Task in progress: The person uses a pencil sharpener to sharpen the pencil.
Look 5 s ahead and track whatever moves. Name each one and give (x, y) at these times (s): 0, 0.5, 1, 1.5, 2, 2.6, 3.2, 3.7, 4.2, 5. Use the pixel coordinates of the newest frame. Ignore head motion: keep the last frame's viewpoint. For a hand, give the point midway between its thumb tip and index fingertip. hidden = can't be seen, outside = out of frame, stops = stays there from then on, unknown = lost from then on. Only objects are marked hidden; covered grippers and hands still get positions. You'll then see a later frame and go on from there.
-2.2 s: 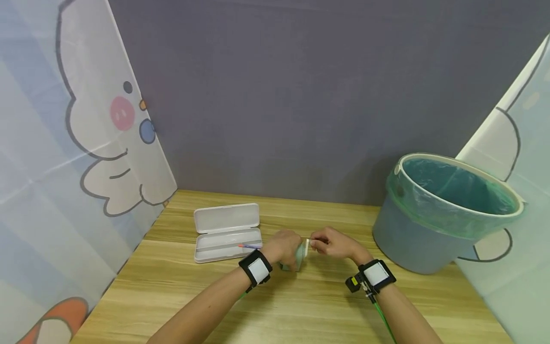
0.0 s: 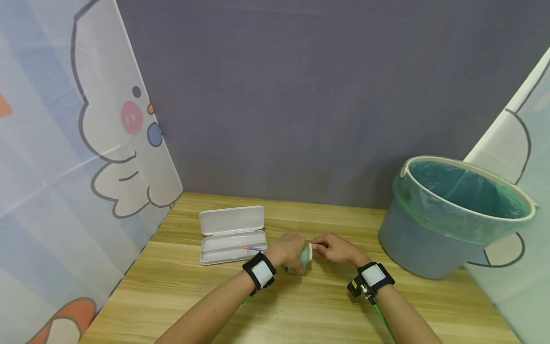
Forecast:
right hand: (316, 255) (315, 258) (316, 260) (316, 266) (315, 272) (315, 278) (315, 280) (315, 281) (316, 281) (318, 277)

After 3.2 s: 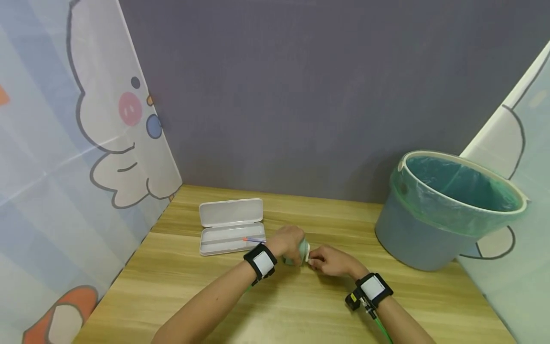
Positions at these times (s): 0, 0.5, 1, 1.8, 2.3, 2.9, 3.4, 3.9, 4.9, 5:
right hand: (312, 271) (313, 273) (314, 273) (315, 268) (317, 261) (317, 256) (318, 249) (316, 245) stops

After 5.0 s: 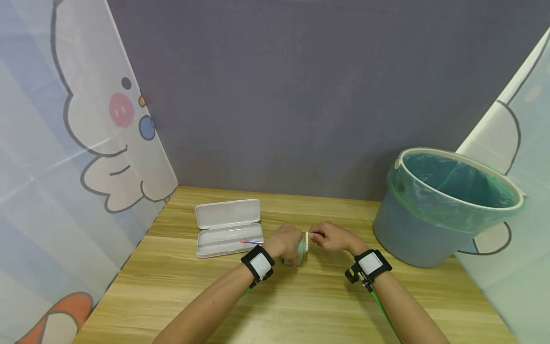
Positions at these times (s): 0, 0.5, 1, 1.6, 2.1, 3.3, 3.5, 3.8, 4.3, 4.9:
right hand: (313, 244) (311, 246) (311, 250) (310, 255) (310, 260) (310, 270) (310, 272) (310, 273) (311, 272) (313, 269)

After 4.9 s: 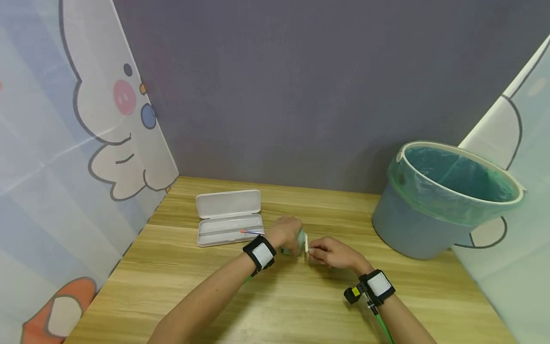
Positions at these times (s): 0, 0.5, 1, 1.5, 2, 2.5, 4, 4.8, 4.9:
right hand: (312, 260) (313, 259) (313, 250) (314, 242) (313, 239) (313, 234) (310, 237) (311, 245) (311, 247)

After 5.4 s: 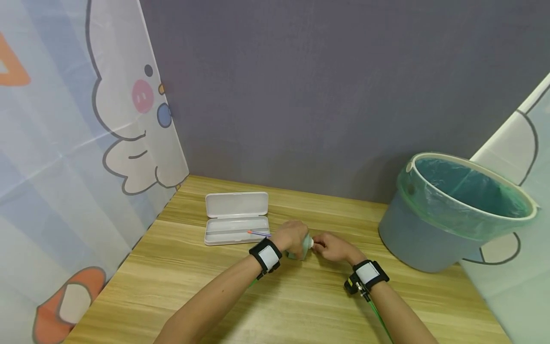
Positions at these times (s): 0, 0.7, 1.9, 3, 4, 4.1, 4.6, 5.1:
right hand: (315, 253) (315, 260) (313, 267) (316, 269) (319, 264) (320, 263) (321, 259) (320, 252)

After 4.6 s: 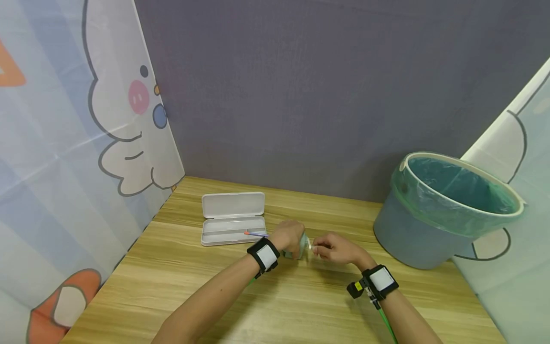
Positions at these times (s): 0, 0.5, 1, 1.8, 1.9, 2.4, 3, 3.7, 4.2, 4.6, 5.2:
right hand: (317, 257) (316, 250) (316, 246) (316, 241) (316, 240) (316, 238) (315, 238) (314, 240) (313, 244) (313, 249) (312, 253)

